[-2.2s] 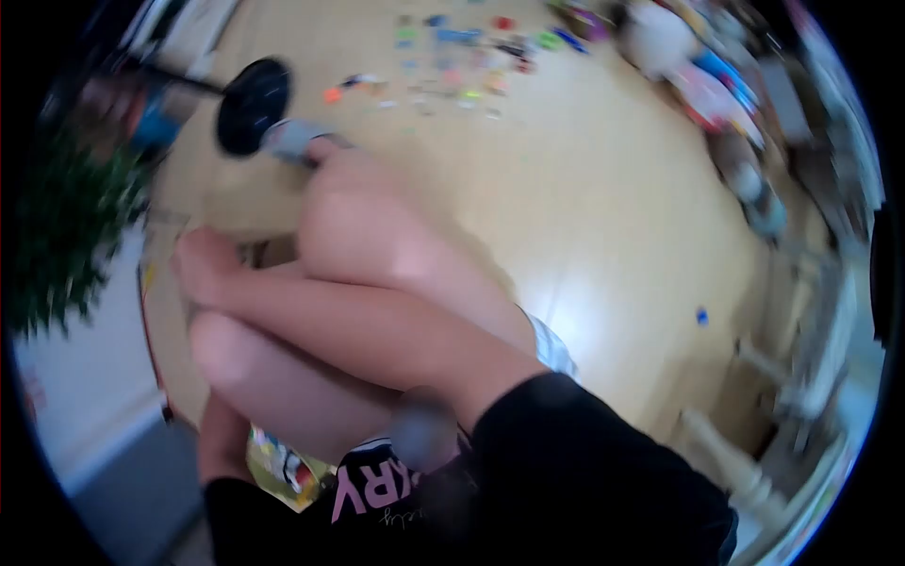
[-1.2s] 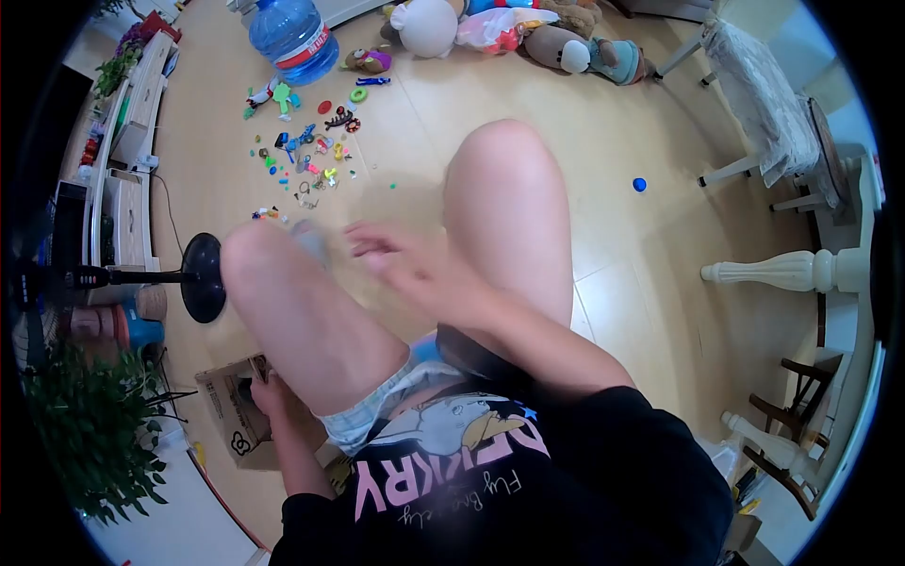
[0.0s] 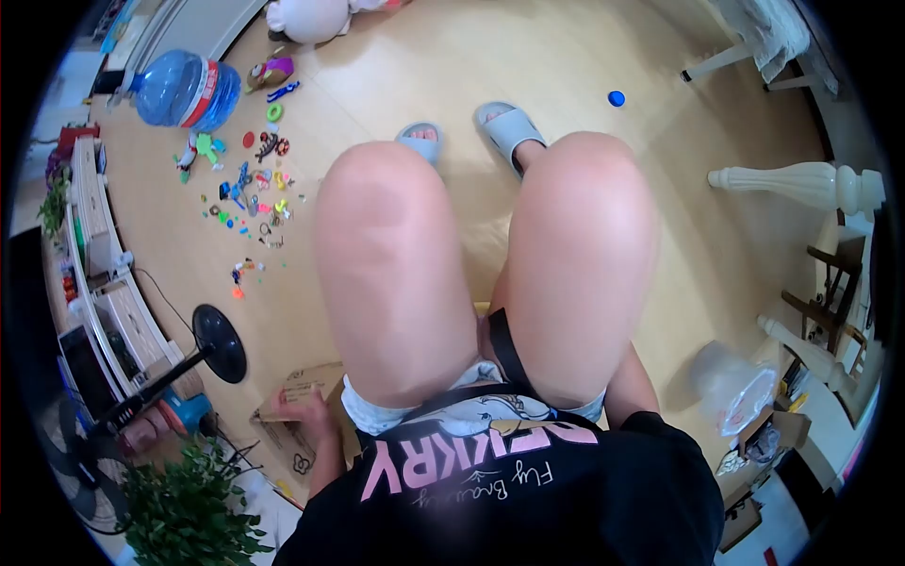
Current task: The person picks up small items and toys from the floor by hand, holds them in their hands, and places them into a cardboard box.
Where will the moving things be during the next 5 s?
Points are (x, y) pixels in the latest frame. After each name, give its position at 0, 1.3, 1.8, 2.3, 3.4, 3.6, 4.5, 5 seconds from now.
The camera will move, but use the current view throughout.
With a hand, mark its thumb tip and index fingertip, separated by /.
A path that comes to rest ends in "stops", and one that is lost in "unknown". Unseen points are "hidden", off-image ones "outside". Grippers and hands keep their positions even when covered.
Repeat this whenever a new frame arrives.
blue bottle cap: (617, 98) (617, 98) (604, 90) (598, 82) (609, 19) (599, 30) (190, 305) (258, 460)
open cardboard box: (300, 422) hidden hidden hidden hidden hidden (322, 435) (322, 435)
left hand: (311, 390)/(281, 389) (602, 46)/(604, 80) (599, 60)/(597, 82) (589, 52)/(596, 78) outside outside/(567, 6) (161, 384)/(168, 314) (269, 500)/(259, 469)
right hand: (608, 256)/(588, 251) (647, 108)/(630, 111) (623, 86)/(608, 96) (619, 74)/(602, 79) (635, 22)/(613, 1) (628, 27)/(602, 9) (181, 276)/(168, 291) (242, 453)/(247, 462)

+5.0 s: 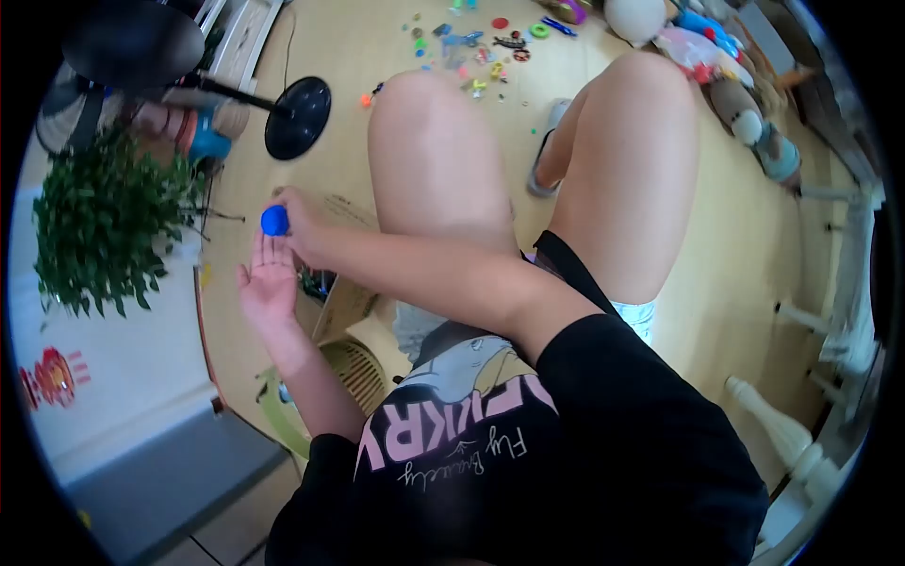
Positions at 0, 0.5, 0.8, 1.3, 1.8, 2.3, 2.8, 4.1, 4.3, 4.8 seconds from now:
blue bottle cap: (276, 221) (290, 221) (294, 224) hidden hidden hidden hidden hidden hidden hidden
left hand: (235, 264)/(260, 230) (254, 270)/(268, 237) (259, 269)/(277, 237) (294, 242)/(290, 236) (280, 190)/(279, 192) (320, 49)/(322, 55) (373, 51)/(384, 55) (473, 89)/(495, 102) (485, 87)/(507, 101) (491, 87)/(512, 102)
right hand: (274, 199)/(267, 211) (286, 193)/(272, 212) (286, 186)/(278, 216) (292, 224)/(300, 243) (278, 182)/(282, 180) (353, 46)/(362, 47) (370, 56)/(382, 54) (549, 69)/(538, 94) (540, 68)/(530, 94) (536, 73)/(524, 97)

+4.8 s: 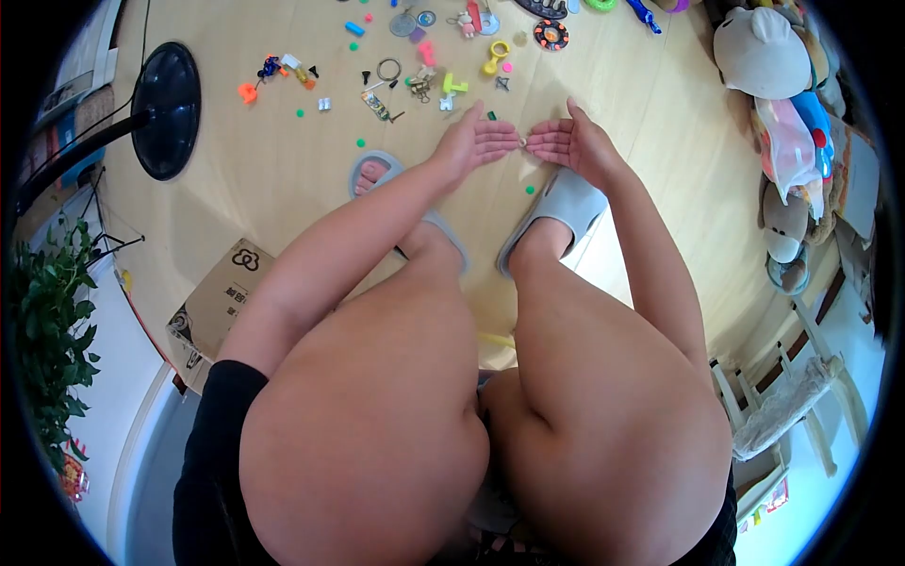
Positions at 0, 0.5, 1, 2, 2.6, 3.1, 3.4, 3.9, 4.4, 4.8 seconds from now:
open cardboard box: (221, 308) (221, 308) (221, 308) (221, 308) (247, 327) (247, 322) (242, 293) (250, 268) stops
small pale ring: (523, 141) (509, 148) (490, 164) (218, 386) hidden hidden hidden hidden hidden hidden
left hand: (479, 101)/(511, 129) (466, 106)/(504, 134) (436, 125)/(489, 151) (177, 388)/(200, 348) (259, 405)/(252, 383) (266, 367)/(248, 353) (282, 362)/(257, 345) (315, 373)/(296, 343) (321, 303)/(336, 261) (481, 198)/(479, 196)
right hand: (572, 98)/(535, 130) (558, 109)/(520, 139) (541, 127)/(501, 155) (163, 415)/(216, 362) (283, 232)/(297, 233) (542, 131)/(515, 135) (564, 151)/(554, 146) (542, 140)/(538, 142) (533, 187)/(536, 169) (541, 187)/(538, 183)

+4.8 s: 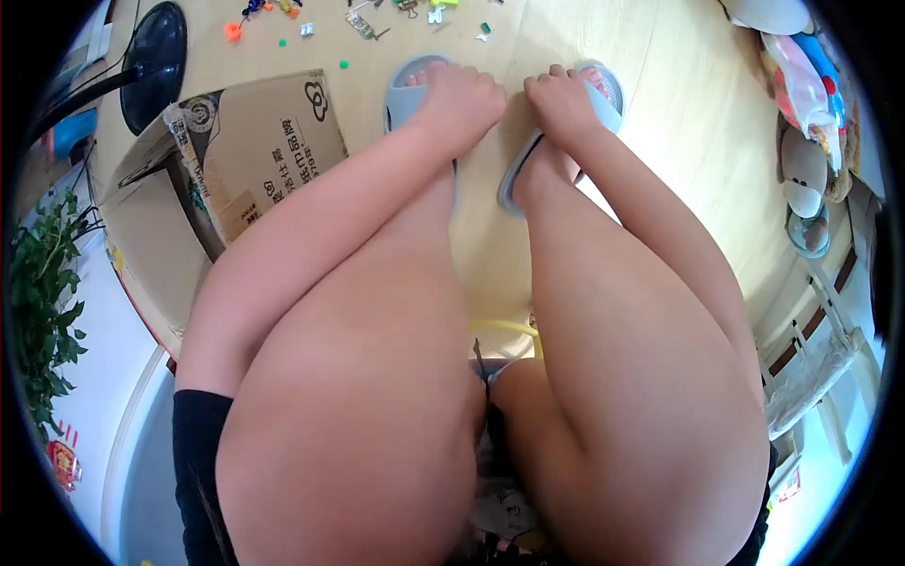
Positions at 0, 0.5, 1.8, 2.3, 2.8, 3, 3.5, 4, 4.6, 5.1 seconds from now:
small green bead: hidden hidden (494, 77) (489, 83) hidden hidden (127, 399) (192, 328) hidden hidden
left hand: (476, 106)/(473, 104) (488, 107)/(482, 104) (430, 33)/(481, 65) (450, 45)/(481, 76) unknown
right hand: (546, 104)/(542, 100) (537, 116)/(535, 108) (526, 60)/(493, 69) (526, 53)/(490, 74) unknown

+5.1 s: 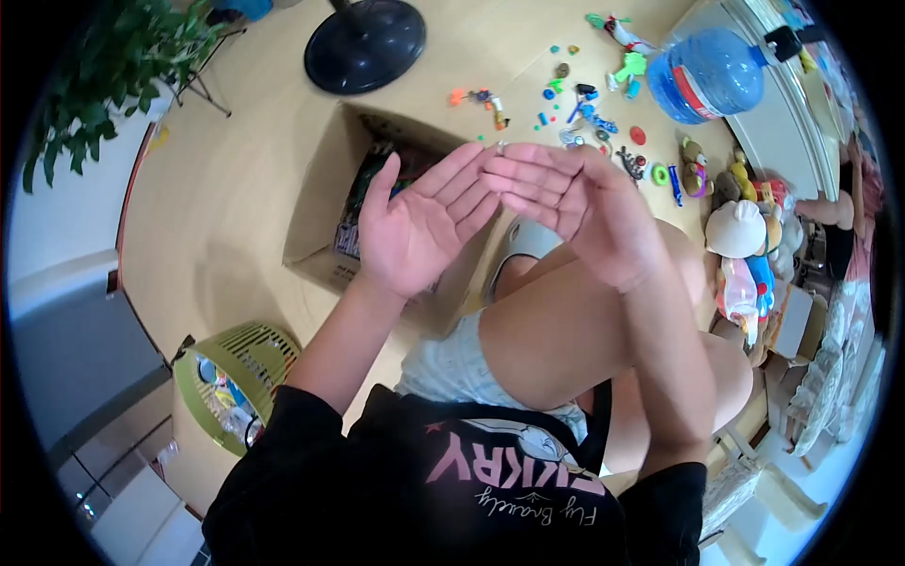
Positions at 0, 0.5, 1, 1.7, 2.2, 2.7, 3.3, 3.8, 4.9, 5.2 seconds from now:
yellow ring toy with ball end: (600, 184) (600, 184) (600, 184) (602, 192) (614, 185) (645, 185) (523, 200) (452, 244) (439, 287) hidden
left hand: (393, 157)/(476, 147) (673, 92)/(682, 124) (592, 150)/(590, 166) (604, 161)/(599, 185) (604, 151)/(611, 173) (612, 148)/(628, 165) (467, 197)/(507, 191) (397, 243)/(438, 233) (360, 269)/(393, 249) (430, 252)/(470, 238)
right hand: (568, 144)/(507, 152) (715, 122)/(693, 138) (650, 200)/(627, 202) (634, 187)/(611, 193) (641, 180)/(616, 182) (680, 184)/(650, 179) (580, 181)/(535, 199) (497, 230)/(464, 241) (511, 220)/(470, 237) (584, 208)/(549, 219)

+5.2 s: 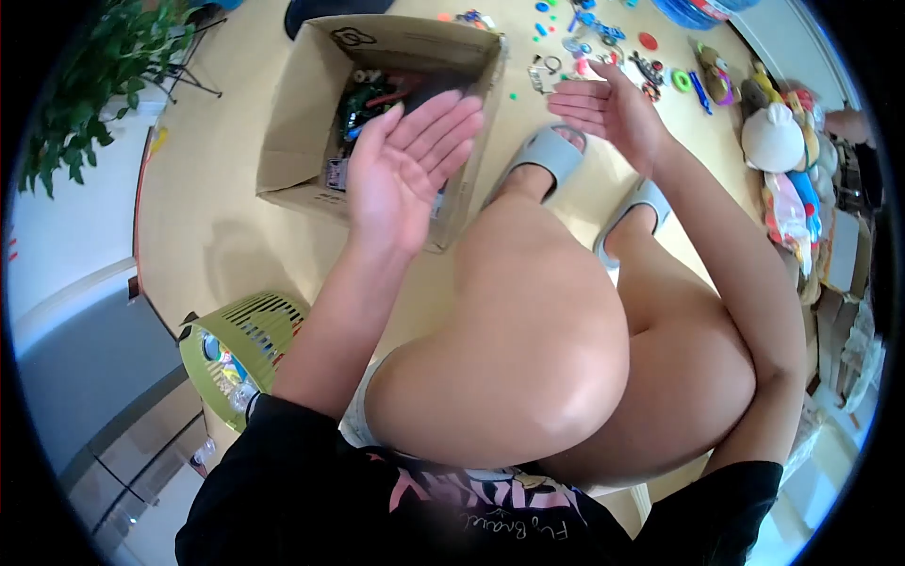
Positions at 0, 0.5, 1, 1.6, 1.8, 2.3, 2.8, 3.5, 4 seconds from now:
left hand: (395, 110)/(450, 95) (600, 76)/(609, 102) (578, 84)/(586, 110) (586, 83)/(592, 111) (589, 87)/(595, 119) (587, 80)/(597, 118) (593, 73)/(602, 112) (587, 79)/(602, 116) (598, 91)/(607, 122)
right hand: (595, 63)/(558, 91) (646, 174)/(624, 180) (649, 159)/(622, 161) (648, 128)/(622, 130) (644, 123)/(620, 128) (635, 118)/(610, 122) (645, 114)/(620, 117) (644, 115)/(617, 120) (647, 121)/(617, 125)

